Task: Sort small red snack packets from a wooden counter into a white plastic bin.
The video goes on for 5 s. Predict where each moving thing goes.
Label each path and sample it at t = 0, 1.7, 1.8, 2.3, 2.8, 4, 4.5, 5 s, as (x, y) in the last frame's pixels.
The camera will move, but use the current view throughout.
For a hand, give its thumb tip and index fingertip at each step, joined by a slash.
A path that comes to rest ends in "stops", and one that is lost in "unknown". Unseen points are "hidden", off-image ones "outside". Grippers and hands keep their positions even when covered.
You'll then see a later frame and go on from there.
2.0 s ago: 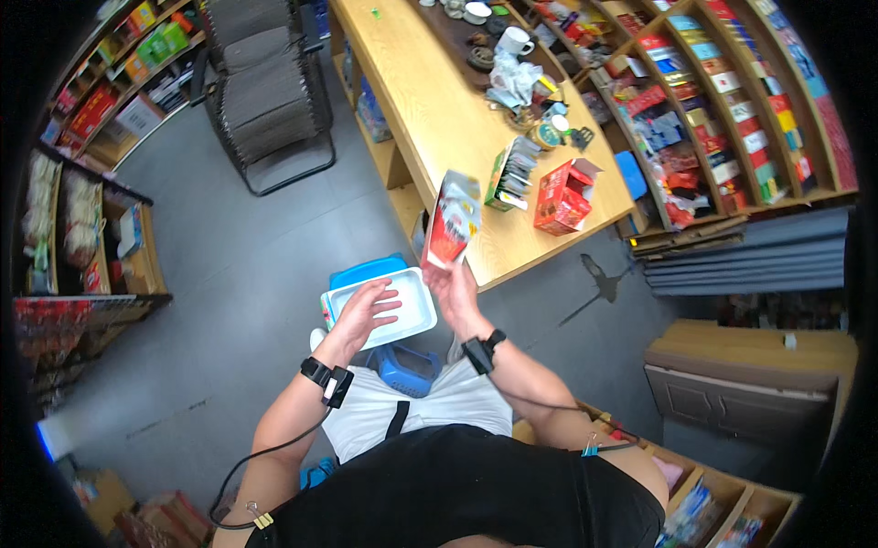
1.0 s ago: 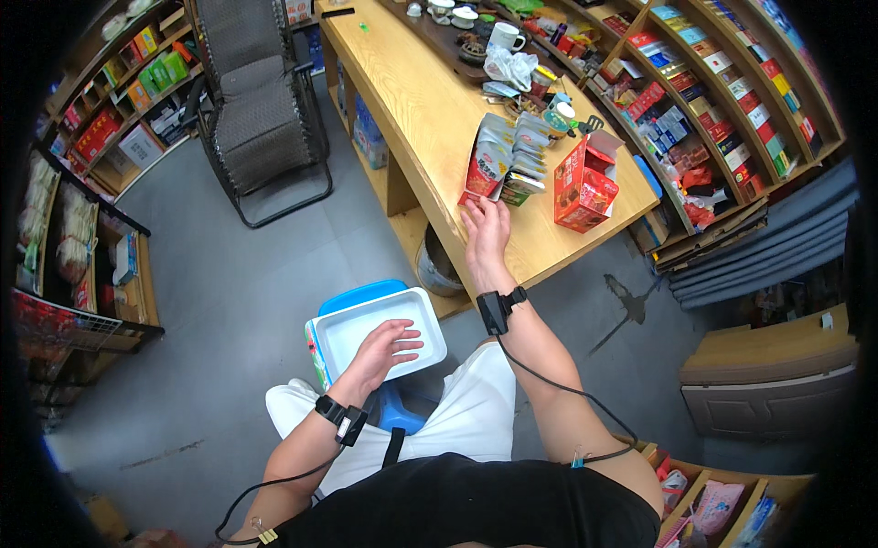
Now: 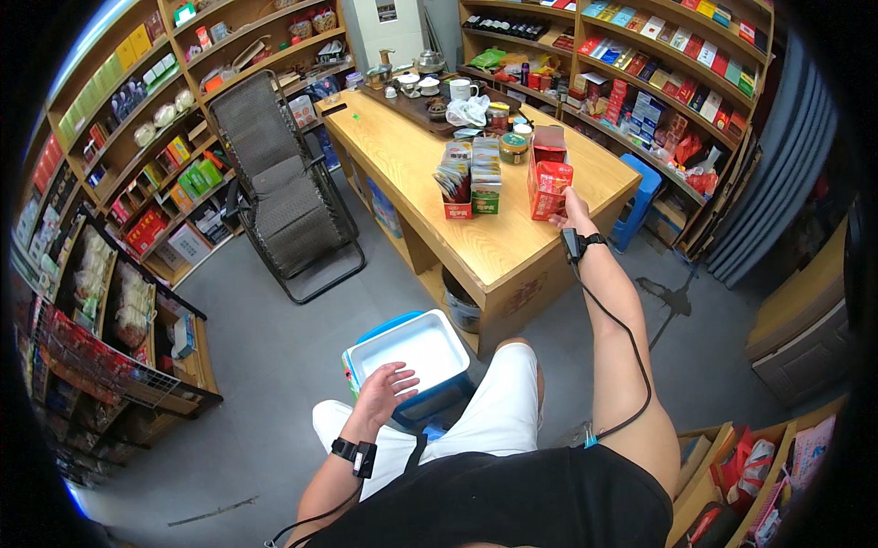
open red snack carton: (550, 181) (503, 227) (508, 225) (505, 221) (505, 223) (514, 220) (508, 225) (506, 216)
left hand: (392, 364)/(404, 364) (393, 382)/(405, 380) (393, 382)/(406, 380) (398, 373)/(409, 374) (404, 371)/(416, 371) stops
right hand: (561, 187)/(558, 197) (531, 210)/(541, 184) (527, 218)/(535, 189) (527, 232)/(534, 201) (529, 234)/(530, 205) (522, 234)/(524, 209) (513, 227)/(520, 212) (515, 201)/(518, 194)

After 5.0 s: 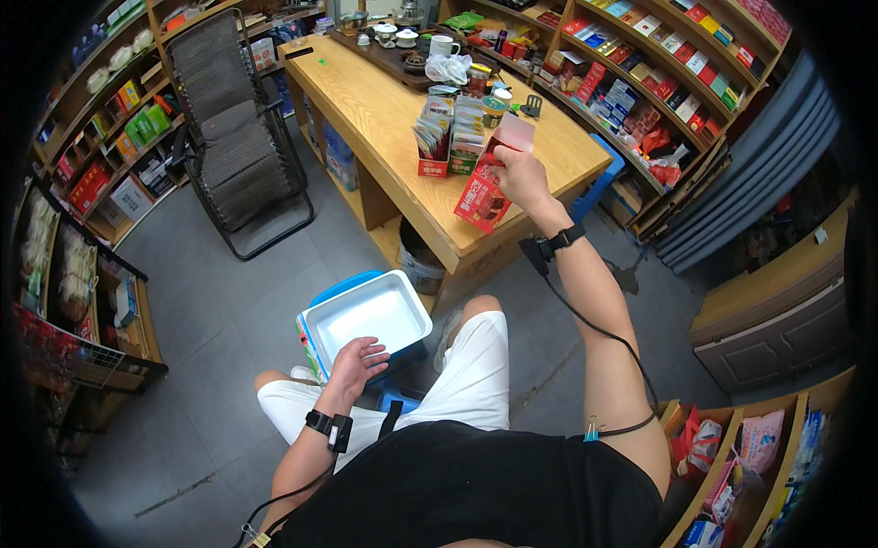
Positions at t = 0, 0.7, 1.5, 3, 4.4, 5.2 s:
open red snack carton: (490, 185) (488, 186) (477, 214) (485, 200) stops
stack of red snack packets: hidden hidden (493, 170) (345, 335) (318, 352) (336, 338)
left hand: (366, 339)/(376, 339) (475, 232)/(473, 204) (470, 240)/(462, 206) (347, 346)/(345, 329) (317, 354)/(315, 345) (341, 341)/(330, 328)
right hand: (493, 169)/(498, 163) (478, 186)/(488, 180) (512, 137)/(519, 136) (373, 313)/(375, 319) (388, 347)/(388, 364) (388, 340)/(391, 353)

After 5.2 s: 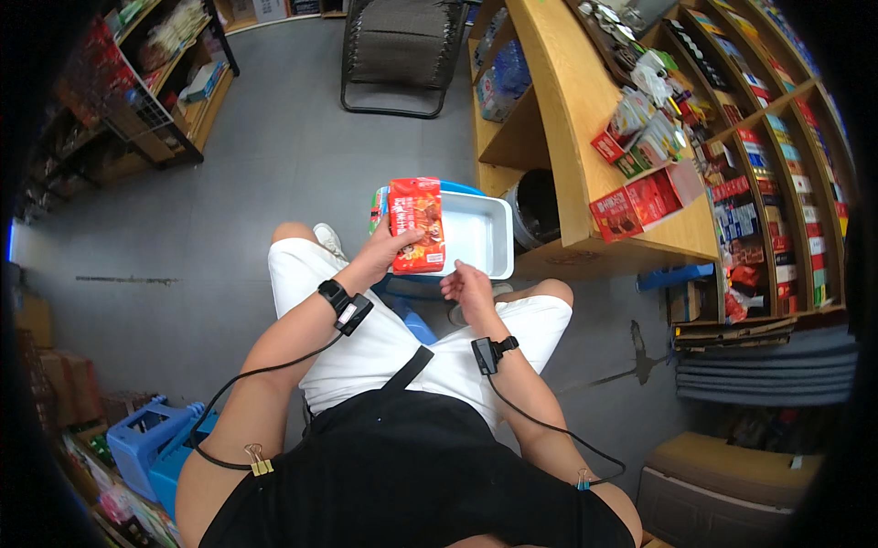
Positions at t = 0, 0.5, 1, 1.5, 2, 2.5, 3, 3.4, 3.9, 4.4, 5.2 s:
white plastic bin: (451, 234) (451, 234) (451, 234) (451, 234) (451, 234) (451, 234) (451, 234) (454, 219) (448, 202) (457, 258) (458, 226)
stack of red snack packets: (416, 225) (430, 229) (407, 226) (396, 207) (393, 202) (398, 201) (398, 203) (399, 199) (403, 196) (400, 194) (387, 209)
red snack packet: hidden hidden (428, 220) (457, 232) (417, 245) (426, 227) stops
left hand: (422, 230)/(413, 212) (432, 233)/(427, 211) (411, 220)/(414, 212) (397, 203)/(398, 195) (392, 199)/(394, 189) (397, 198)/(398, 188) (398, 202)/(397, 190) (400, 198)/(398, 185) (403, 197)/(400, 185) (394, 193)/(393, 191) (387, 211)/(385, 199)
right hand: (457, 262)/(451, 276) (440, 234)/(453, 241) (444, 230)/(450, 235) (477, 239)/(480, 244) (441, 248)/(442, 248) (443, 300)/(431, 302) (433, 286)/(428, 284) (435, 281)/(430, 276) (431, 270)/(421, 269) (398, 354)/(406, 351) (446, 266)/(445, 261)

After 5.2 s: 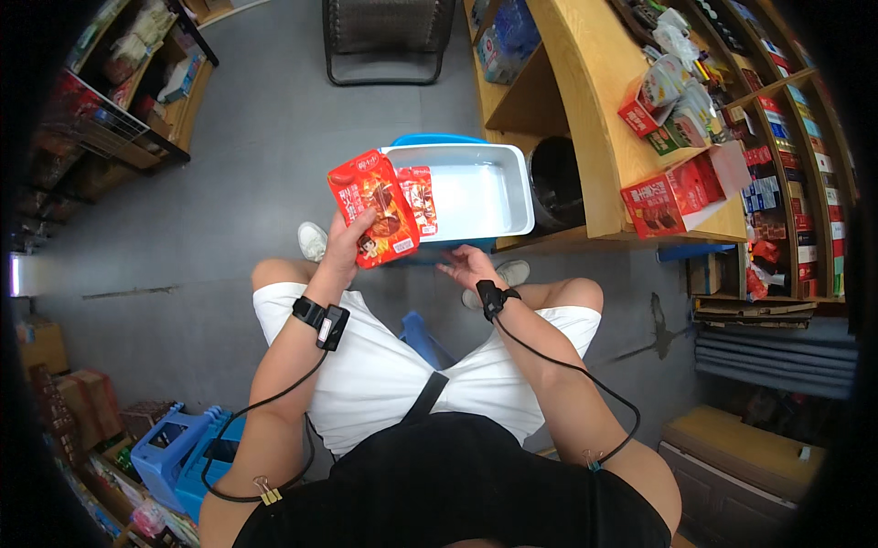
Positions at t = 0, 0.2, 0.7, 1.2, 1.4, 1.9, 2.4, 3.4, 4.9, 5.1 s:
stack of red snack packets: (373, 208) (370, 226) (372, 235) (379, 237) (380, 237) (385, 234) (399, 237) (397, 237) (375, 223) (387, 223)
red snack packet: hidden hidden hidden hidden hidden hidden hidden (448, 222) (412, 233) (412, 233)
left hand: (372, 213)/(371, 195) (366, 226)/(365, 207) (367, 231)/(371, 216) (378, 235)/(379, 220) (378, 234)/(379, 218) (383, 233)/(381, 216) (401, 238)/(393, 211) (394, 233)/(398, 209) (370, 221)/(367, 204) (382, 224)/(374, 200)
right hand: (453, 255)/(452, 248) (448, 248)/(447, 243) (457, 265)/(455, 262) (442, 286)/(441, 279) (438, 277)/(431, 281) (450, 262)/(434, 274) (439, 248)/(451, 254) (473, 222)/(464, 224) (447, 232)/(448, 222) (448, 218)/(448, 222)

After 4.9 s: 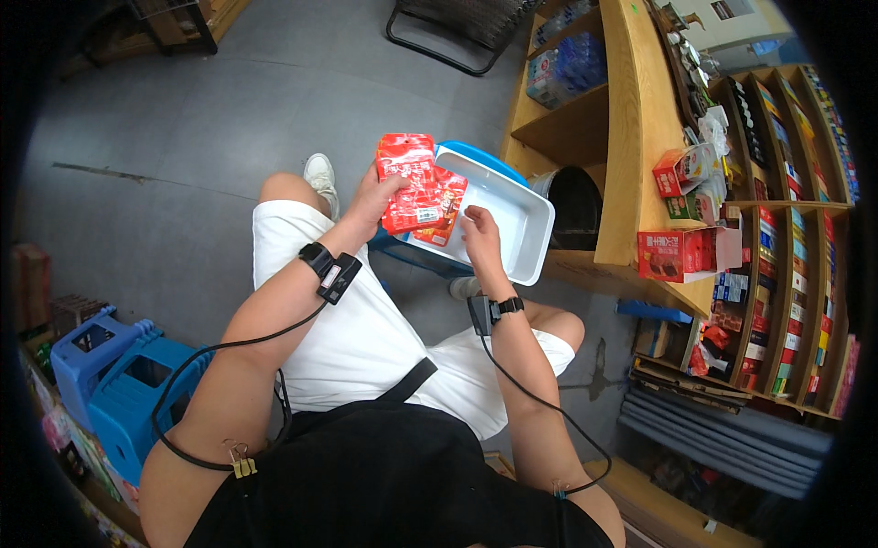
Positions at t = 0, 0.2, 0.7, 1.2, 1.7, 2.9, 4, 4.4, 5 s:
stack of red snack packets: (409, 182) (423, 187) (419, 200) (423, 197) (431, 192) (419, 207) (399, 169) (413, 180) (419, 211)
red snack packet: hidden hidden (458, 215) (474, 220) (525, 214) (464, 216) (446, 207) (443, 199) (443, 199)
left hand: (407, 178)/(406, 161) (422, 186)/(416, 160) (434, 192)/(430, 168) (430, 190)/(429, 170) (428, 188)/(421, 164) (437, 194)/(440, 182) (394, 156)/(397, 157) (413, 167)/(409, 161) (434, 182)/(428, 186)
right hand: (464, 217)/(466, 209) (479, 204)/(474, 208) (453, 210)/(464, 215) (478, 215)/(484, 219) (504, 210)/(510, 202) (442, 216)/(450, 215) (450, 208)/(453, 222) (463, 212)/(473, 224) (433, 225)/(462, 233)

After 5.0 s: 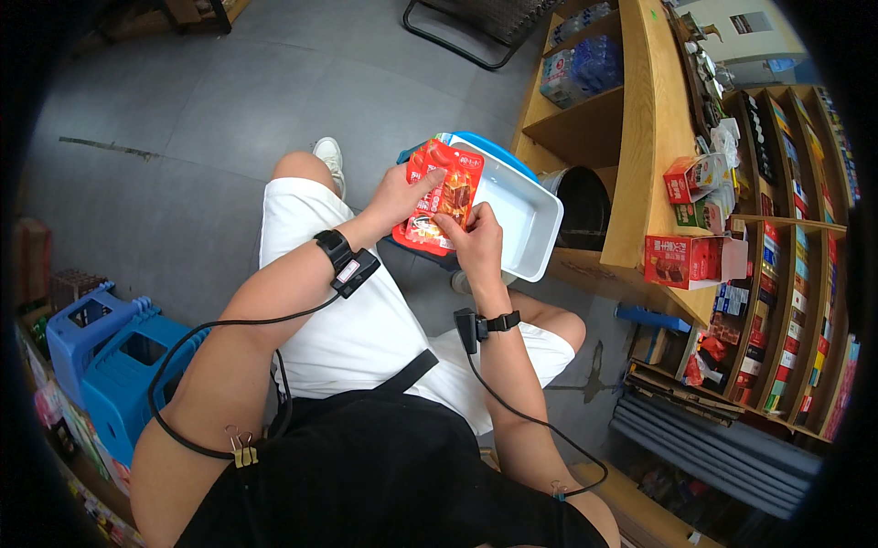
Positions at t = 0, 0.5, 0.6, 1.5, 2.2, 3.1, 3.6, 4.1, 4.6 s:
stack of red snack packets: (427, 200) (432, 208) (431, 206) (438, 233) (441, 233) (408, 165) (415, 175) stops
red snack packet: (447, 196) (457, 205) (463, 204) (493, 210) (494, 217) (457, 195) stops
left hand: (444, 172)/(437, 175) (453, 182)/(447, 181) (454, 184)/(448, 182) (454, 226)/(460, 213) (457, 234)/(460, 219) (413, 150)/(415, 153) (425, 163)/(421, 165) stops
right hand: (440, 215)/(469, 225) (467, 204)/(466, 216) (482, 202)/(474, 212) (511, 214)/(495, 214) (511, 221)/(506, 223) (474, 196)/(474, 193) (457, 211)/(475, 197) (460, 220)/(469, 217) (449, 216)/(466, 219)

